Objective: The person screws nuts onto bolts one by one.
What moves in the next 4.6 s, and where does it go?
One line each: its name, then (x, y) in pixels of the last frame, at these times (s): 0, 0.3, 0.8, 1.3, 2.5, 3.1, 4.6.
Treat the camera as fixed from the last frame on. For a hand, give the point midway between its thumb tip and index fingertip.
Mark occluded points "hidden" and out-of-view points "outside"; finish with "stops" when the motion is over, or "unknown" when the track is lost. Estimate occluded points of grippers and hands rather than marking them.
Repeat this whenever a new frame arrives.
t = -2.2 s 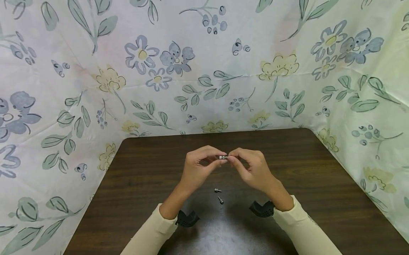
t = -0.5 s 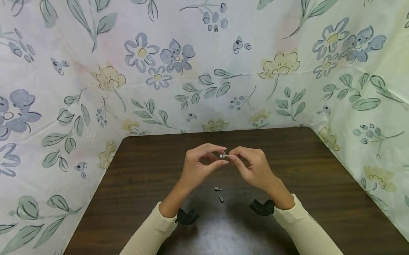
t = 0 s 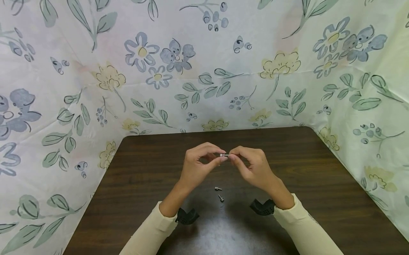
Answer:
silver bolt: (224, 155) (225, 156) (224, 155) (225, 155) (225, 153) (223, 158) (219, 179)
small silver nut: (222, 155) (223, 156) (223, 155) (223, 155) (224, 153) (221, 158) (218, 179)
left hand: (224, 157) (221, 157) (225, 157) (222, 157) (223, 154) (220, 159) (218, 180)
right hand: (230, 160) (230, 160) (230, 159) (230, 159) (230, 157) (226, 161) (222, 182)

